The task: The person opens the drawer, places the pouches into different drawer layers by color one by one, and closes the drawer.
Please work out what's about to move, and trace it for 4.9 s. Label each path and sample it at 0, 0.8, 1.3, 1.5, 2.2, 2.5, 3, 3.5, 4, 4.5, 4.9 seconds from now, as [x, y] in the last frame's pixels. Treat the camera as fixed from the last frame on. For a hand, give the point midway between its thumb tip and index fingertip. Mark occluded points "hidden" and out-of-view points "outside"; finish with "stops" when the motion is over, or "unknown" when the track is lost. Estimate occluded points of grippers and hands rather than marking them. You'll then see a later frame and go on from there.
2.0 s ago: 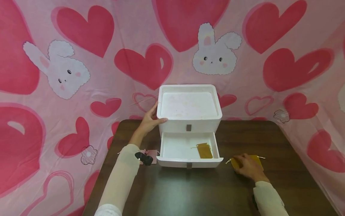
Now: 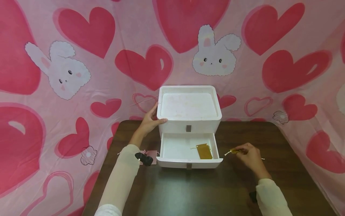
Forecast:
yellow drawstring pouch: [236, 151] [227, 143] [220, 141] [215, 140] [199, 141] [195, 140] [190, 140] [190, 140] [188, 144] stops
right hand: [238, 153] [231, 144] [223, 142] [218, 142] [201, 141] [197, 140] [193, 141] [193, 141] [192, 140] stops

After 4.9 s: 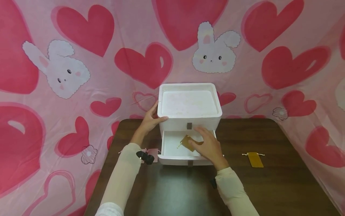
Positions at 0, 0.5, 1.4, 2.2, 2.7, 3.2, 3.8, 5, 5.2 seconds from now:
right hand: [191, 136] [197, 137] [213, 137] [233, 141] [241, 147] [249, 149] [256, 152] [255, 158] [254, 158]

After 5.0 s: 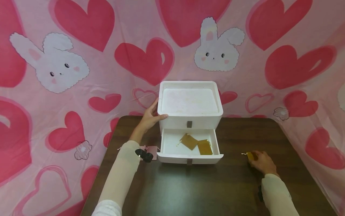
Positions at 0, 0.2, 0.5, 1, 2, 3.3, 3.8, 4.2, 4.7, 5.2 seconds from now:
yellow drawstring pouch: [252, 157] [251, 157] [251, 157] [251, 158] [250, 147] [227, 136] [216, 136] [206, 136] [194, 137] [181, 137]
right hand: [254, 158] [253, 158] [253, 158] [253, 160] [251, 149] [231, 137] [219, 136] [208, 136] [196, 139] [185, 138]

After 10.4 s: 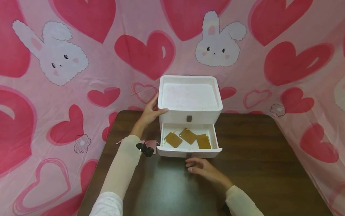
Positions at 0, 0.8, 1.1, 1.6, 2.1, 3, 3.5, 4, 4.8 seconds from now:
white plastic drawer: [189, 141] [189, 141] [189, 141] [189, 141] [189, 141] [190, 134] [189, 131] stops
right hand: [188, 168] [186, 159] [183, 161] [183, 160] [183, 159] [184, 146] [184, 139] [183, 135] [187, 138]

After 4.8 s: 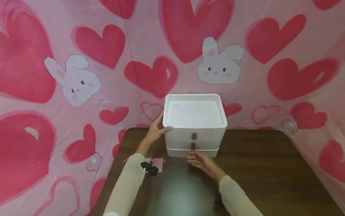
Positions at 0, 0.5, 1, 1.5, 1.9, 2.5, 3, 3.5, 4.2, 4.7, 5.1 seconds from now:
left hand: [167, 118] [168, 118] [168, 118] [167, 118] [167, 119] [167, 119] [167, 119] [167, 119] [163, 129] [172, 143] [186, 156]
right hand: [192, 154] [201, 148] [218, 128] [224, 120] [226, 118] [222, 117] stops

